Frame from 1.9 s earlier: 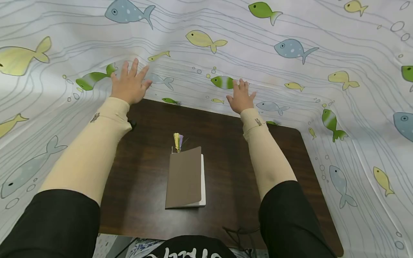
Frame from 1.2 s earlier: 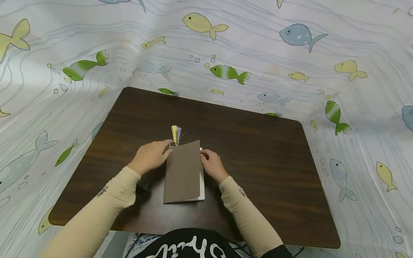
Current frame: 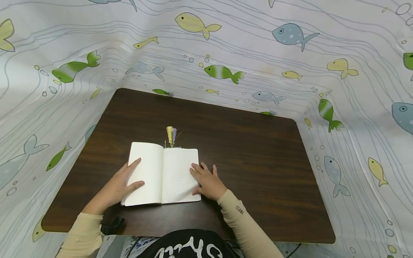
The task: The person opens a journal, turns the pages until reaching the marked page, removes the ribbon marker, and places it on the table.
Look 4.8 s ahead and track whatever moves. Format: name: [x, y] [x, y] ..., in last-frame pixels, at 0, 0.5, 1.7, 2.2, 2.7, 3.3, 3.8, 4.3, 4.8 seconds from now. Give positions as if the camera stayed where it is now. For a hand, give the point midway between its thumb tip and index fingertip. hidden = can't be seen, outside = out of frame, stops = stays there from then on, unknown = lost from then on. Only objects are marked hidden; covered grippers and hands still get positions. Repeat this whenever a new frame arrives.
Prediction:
left hand: [137, 171] [130, 165] [132, 172] [132, 172] [131, 172] [131, 173] [122, 168] [130, 174] [131, 174]
right hand: [186, 182] [155, 185] unknown

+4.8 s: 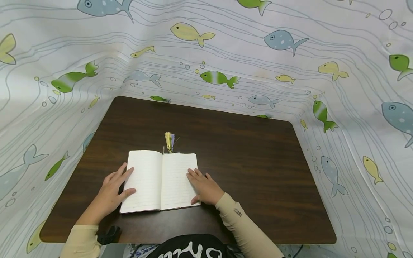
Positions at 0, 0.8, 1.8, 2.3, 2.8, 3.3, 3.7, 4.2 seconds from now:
right hand: [184, 191] [184, 190] [159, 194] [149, 210] [174, 197] [189, 190] [186, 190] [177, 179]

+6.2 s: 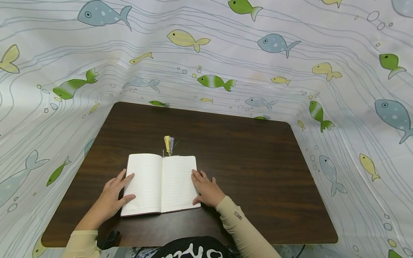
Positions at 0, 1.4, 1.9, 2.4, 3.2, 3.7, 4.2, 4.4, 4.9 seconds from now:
left hand: [130, 185] [129, 185] [123, 180] [126, 182] [129, 185] [130, 185] [130, 185] [130, 184] [123, 180]
right hand: [188, 190] [164, 197] [155, 214] [166, 207] [184, 194] [183, 190] [179, 182] [169, 185] [149, 209]

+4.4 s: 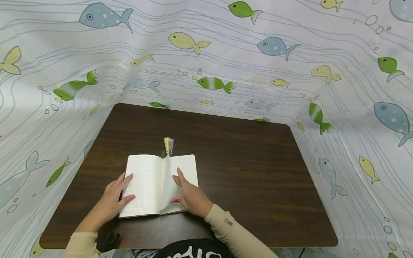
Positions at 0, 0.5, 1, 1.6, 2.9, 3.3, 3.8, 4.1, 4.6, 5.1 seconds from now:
left hand: [130, 186] [123, 182] [125, 185] [129, 185] [129, 186] [129, 185] [122, 181] [125, 183] stops
right hand: [169, 187] [149, 210] [167, 199] [185, 196] [183, 183] [168, 193] [153, 214] [153, 214] [176, 197] [187, 194]

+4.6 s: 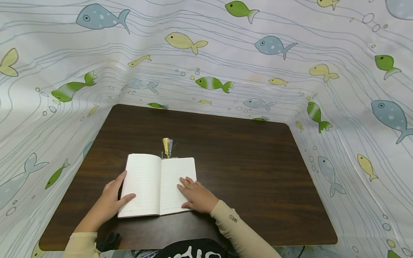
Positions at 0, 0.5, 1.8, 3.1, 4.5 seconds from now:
right hand: [175, 198] [187, 194] [179, 181] [150, 214] [185, 192]

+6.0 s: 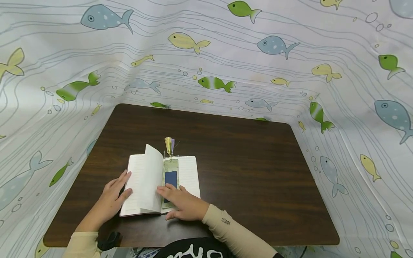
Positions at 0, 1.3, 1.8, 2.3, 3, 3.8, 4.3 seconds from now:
green and blue bookmark with green tassel: [171, 182] [169, 184] [182, 178] [254, 164] [262, 164] [273, 165] [273, 165]
right hand: [156, 206] [169, 185] [179, 181] [254, 165] unknown

